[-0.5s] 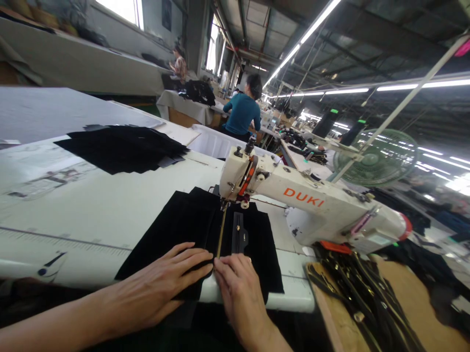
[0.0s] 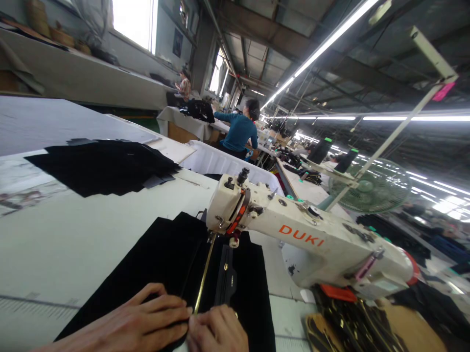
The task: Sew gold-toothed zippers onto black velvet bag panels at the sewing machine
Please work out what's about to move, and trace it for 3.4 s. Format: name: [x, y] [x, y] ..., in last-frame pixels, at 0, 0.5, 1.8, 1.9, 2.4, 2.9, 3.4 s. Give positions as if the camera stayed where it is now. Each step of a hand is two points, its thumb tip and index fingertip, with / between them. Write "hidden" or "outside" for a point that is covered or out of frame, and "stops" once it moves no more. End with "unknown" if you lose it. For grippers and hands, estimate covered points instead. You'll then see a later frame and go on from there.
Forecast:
black velvet bag panel with gold zipper: [195, 284] [196, 261] [196, 227] [196, 227] [197, 225] stops
right hand: [200, 319]/[190, 327] [203, 291]/[194, 293] [216, 252]/[217, 236] [218, 246]/[218, 235] [220, 254]/[215, 245] [212, 254]/[208, 250] [211, 257]/[209, 251]

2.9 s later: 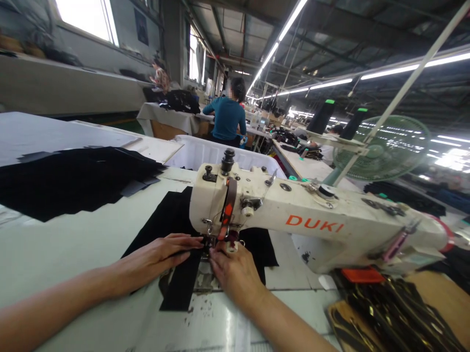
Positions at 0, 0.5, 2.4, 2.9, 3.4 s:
black velvet bag panel with gold zipper: [186, 230] [187, 228] [198, 235] outside outside
left hand: [189, 254]/[203, 247] [173, 273]/[210, 257] [211, 223]/[215, 213] outside/[116, 304] outside/[136, 333]
right hand: [213, 259]/[208, 255] [212, 263]/[209, 257] [221, 251]/[213, 245] unknown

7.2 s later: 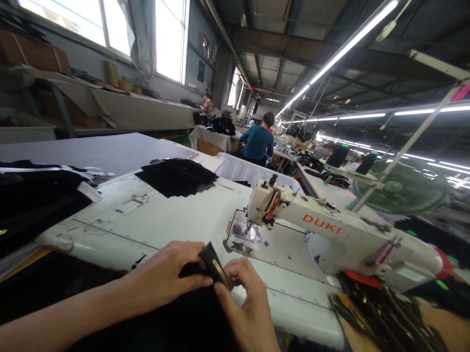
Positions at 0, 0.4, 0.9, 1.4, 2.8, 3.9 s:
black velvet bag panel with gold zipper: [187, 313] [185, 319] [184, 324] [179, 326] [173, 283] [177, 276]
left hand: [210, 279]/[207, 282] [211, 278]/[200, 280] [207, 278]/[198, 281] [206, 276]/[193, 272] [195, 225]/[183, 219] [187, 223]/[169, 227]
right hand: [221, 283]/[222, 291] [224, 280]/[225, 291] [219, 287]/[220, 293] [218, 285]/[217, 288] [204, 307]/[209, 302] [206, 320]/[213, 301]

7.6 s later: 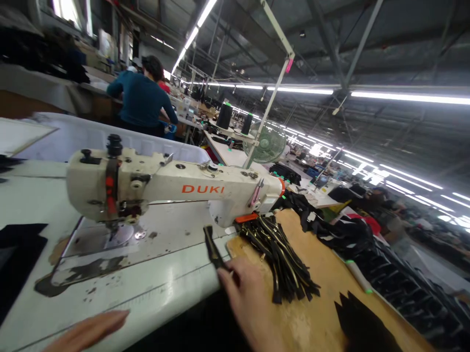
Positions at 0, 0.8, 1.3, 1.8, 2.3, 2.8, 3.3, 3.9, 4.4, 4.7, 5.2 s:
black velvet bag panel with white label: [13, 269] [13, 269] outside [14, 305] [7, 300] [13, 292] [4, 291] [16, 290] [16, 285] [15, 283] outside
gold-toothed black zipper: [219, 262] [103, 307] [109, 289] [104, 286] [106, 285] [105, 282] [106, 282] [111, 279] [115, 274] [113, 273] [102, 299]
right hand: [215, 278]/[213, 281] [118, 266]/[124, 263] [115, 265]/[98, 263] [109, 273]/[99, 261] [111, 272]/[101, 258] [115, 268]/[100, 259] [121, 261]/[108, 246] [123, 254]/[112, 239] [124, 254]/[112, 240] [126, 252]/[111, 240] [133, 324]/[99, 293]

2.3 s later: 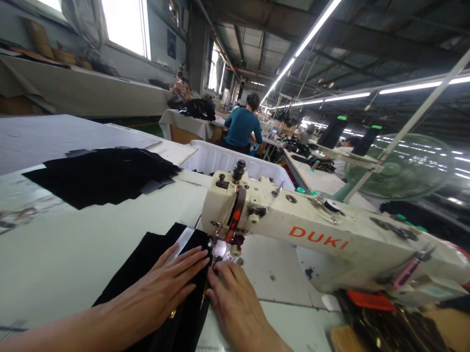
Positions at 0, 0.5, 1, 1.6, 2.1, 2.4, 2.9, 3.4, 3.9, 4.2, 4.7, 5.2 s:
black velvet bag panel with white label: [158, 291] [162, 285] [159, 282] [163, 281] [164, 277] [164, 274] [130, 322] [127, 331] [124, 342] [125, 338] [129, 326] [132, 327]
gold-toothed black zipper: [204, 305] [204, 301] [204, 299] [208, 297] [211, 293] [210, 291] [201, 330] [252, 296] [201, 333] [198, 349] [197, 341] [198, 337]
left hand: [192, 282]/[212, 261] [190, 283]/[214, 260] [190, 281]/[214, 260] [195, 272]/[215, 253] [191, 274]/[215, 256] [194, 273]/[216, 255] outside/[194, 335] unknown
right hand: [209, 290]/[205, 270] [212, 288]/[205, 272] [217, 280]/[211, 258] [218, 272]/[214, 251] [219, 273]/[214, 252] [221, 272]/[213, 252] outside/[201, 323] [264, 300]/[246, 307] outside outside outside [227, 312]/[204, 285]

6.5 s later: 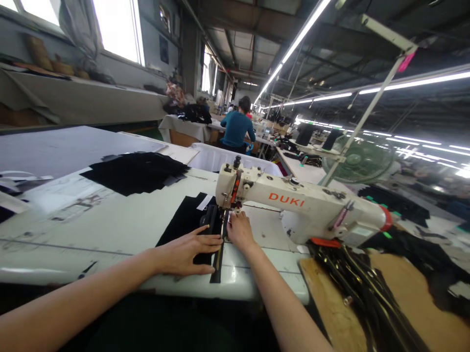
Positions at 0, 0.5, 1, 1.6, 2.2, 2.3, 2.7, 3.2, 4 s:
black velvet bag panel with white label: [191, 227] [186, 228] [185, 227] [187, 224] [193, 211] [195, 209] [195, 206] stops
gold-toothed black zipper: [221, 244] [219, 244] [219, 246] [219, 241] [221, 228] [221, 225] [221, 221] [223, 215] [222, 217]
left hand: [212, 274]/[227, 250] [212, 272]/[226, 249] [211, 273]/[227, 247] [203, 273]/[223, 245] [208, 253]/[224, 228] [208, 251]/[224, 227] [207, 246]/[223, 227] [209, 242]/[221, 220] [208, 220]/[215, 207]
right hand: [225, 223]/[228, 217] [226, 220]/[229, 217] [225, 217]/[228, 213] [229, 233]/[221, 228] [230, 234]/[219, 229] [228, 237]/[218, 234] [229, 237]/[218, 233] [231, 235]/[219, 223] [235, 236]/[221, 227]

